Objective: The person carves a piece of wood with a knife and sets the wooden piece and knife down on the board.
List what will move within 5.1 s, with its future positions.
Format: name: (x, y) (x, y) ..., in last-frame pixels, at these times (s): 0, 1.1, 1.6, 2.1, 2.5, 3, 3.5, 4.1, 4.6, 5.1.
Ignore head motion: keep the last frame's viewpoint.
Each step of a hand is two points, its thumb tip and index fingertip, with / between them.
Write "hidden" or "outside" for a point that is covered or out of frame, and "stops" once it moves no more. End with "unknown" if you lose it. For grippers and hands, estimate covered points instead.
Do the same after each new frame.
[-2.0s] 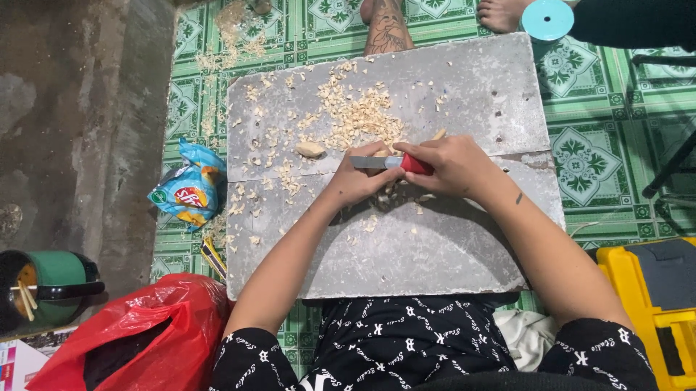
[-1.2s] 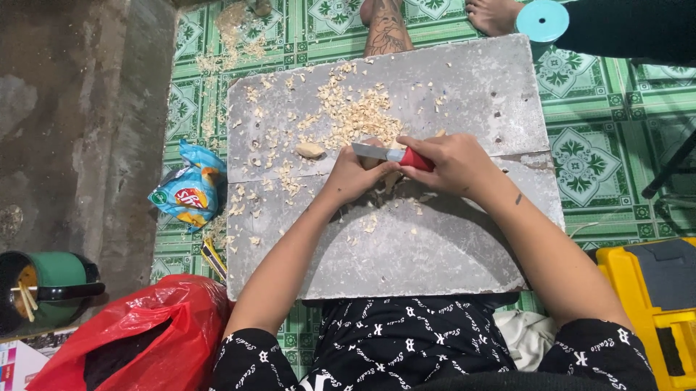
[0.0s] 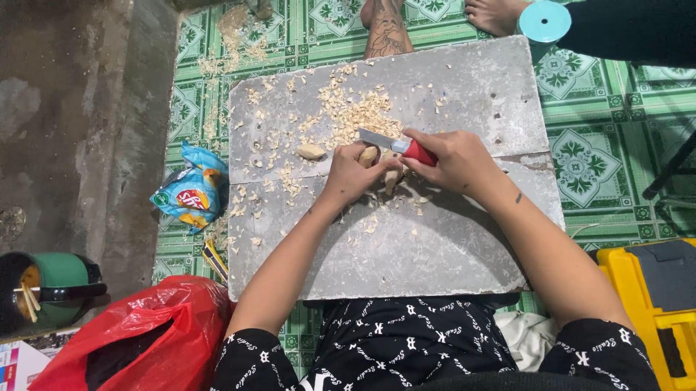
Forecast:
red-handled carving knife: (400, 146) (396, 165) (401, 145) (400, 147) (399, 156) stops
left hand: (397, 164)/(371, 171) (404, 173)/(387, 170) (398, 156)/(374, 171) (397, 155)/(378, 168) (388, 161)/(396, 159) (394, 173)/(398, 160) (405, 170)/(386, 171) (405, 163)/(377, 172) (409, 169)/(381, 175) (411, 171)/(382, 177)
right hand: (410, 162)/(405, 134) (406, 178)/(395, 150) (409, 163)/(402, 134) (409, 163)/(403, 135) (406, 171)/(401, 144) stops

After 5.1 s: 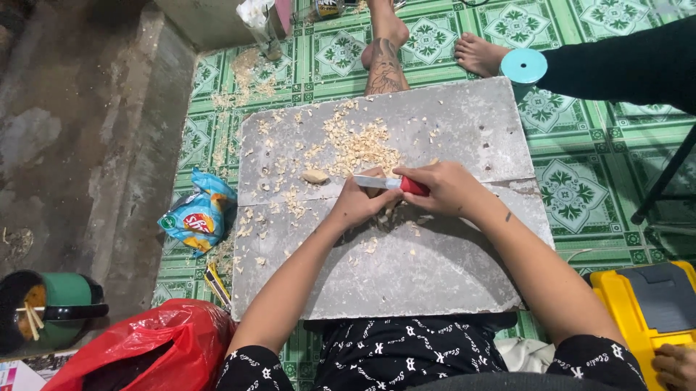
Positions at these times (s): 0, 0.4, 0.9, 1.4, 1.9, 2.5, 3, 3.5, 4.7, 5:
red-handled carving knife: (394, 184) (393, 188) (393, 185) (398, 174) (400, 169) (398, 172) (398, 171) (398, 171) (395, 180) (396, 183)
left hand: (408, 193)/(381, 198) (406, 196)/(387, 199) (404, 189)/(380, 201) (401, 183)/(378, 200) (392, 177)/(389, 169) (389, 180)/(392, 168) (389, 177)/(388, 167) (394, 178)/(392, 171) (398, 189)/(391, 173) (403, 193)/(392, 177)

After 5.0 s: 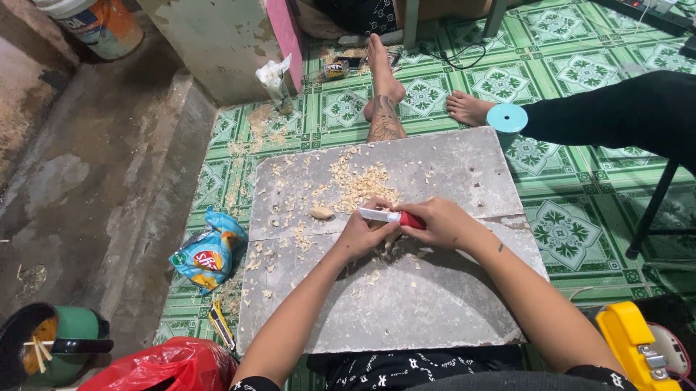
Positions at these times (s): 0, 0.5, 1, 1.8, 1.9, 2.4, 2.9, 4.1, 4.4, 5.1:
left hand: (402, 227)/(392, 212) (401, 226)/(392, 221) (399, 214)/(382, 221) (399, 227)/(385, 229) (400, 226)/(383, 231) (402, 224)/(381, 229) (405, 225)/(390, 222) (398, 221)/(386, 227) (403, 228)/(388, 227) (401, 229)/(384, 232)

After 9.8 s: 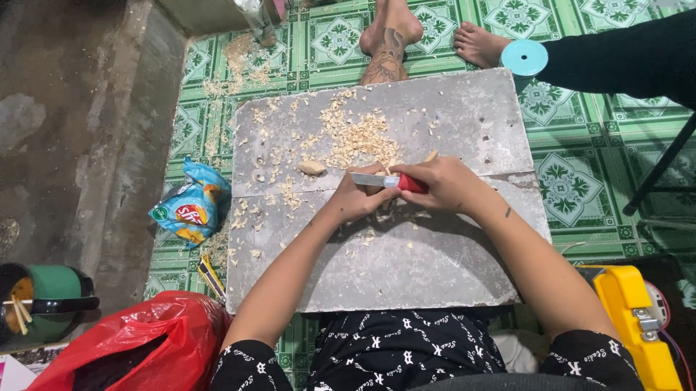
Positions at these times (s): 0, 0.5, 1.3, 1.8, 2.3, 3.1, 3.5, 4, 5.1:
red-handled carving knife: (391, 181) (393, 172) (407, 146) (404, 150) (400, 157) (392, 177) (391, 176) (390, 172) (402, 153)
partly carved wooden figure: (382, 191) (381, 188) (383, 180) (383, 179) (384, 181) (383, 189) (382, 188) (382, 187) (385, 177)
left hand: (405, 190)/(388, 195) (406, 181)/(384, 195) (390, 174)/(390, 163) (391, 172)/(390, 161) (392, 170)/(392, 167) (404, 189)/(395, 184) (403, 184)/(385, 189) (404, 185)/(379, 188) (379, 161)/(376, 150)
right hand: (402, 193)/(393, 170) (404, 189)/(398, 162) (410, 162)/(410, 140) (406, 166)/(405, 144) (404, 170)/(403, 151) (399, 190)/(396, 170) (401, 190)/(396, 165) (400, 187)/(398, 161) (409, 168)/(409, 149)

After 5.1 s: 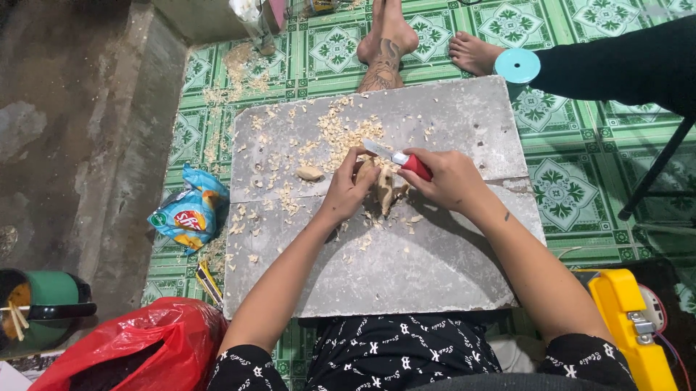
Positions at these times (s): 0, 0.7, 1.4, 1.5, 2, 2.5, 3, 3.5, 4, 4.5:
red-handled carving knife: (399, 159) (393, 169) (386, 184) (385, 183) (395, 163) (386, 181) (384, 186) (385, 181) (390, 173) (384, 190)
left hand: (376, 166)/(373, 155) (381, 180)/(379, 174) (392, 192)/(373, 197) (392, 188)/(370, 194) (385, 177)/(359, 190) (397, 189)/(368, 190) (394, 194)/(374, 191) (394, 191)/(371, 191) (390, 185)/(353, 187) (395, 198)/(377, 193)
right hand: (405, 173)/(405, 155) (399, 182)/(397, 163) (396, 197)/(391, 173) (397, 196)/(391, 171) (402, 180)/(399, 156) (395, 197)/(392, 174) (394, 199)/(389, 173) (398, 194)/(389, 167) (397, 187)/(391, 162) (393, 201)/(381, 175)

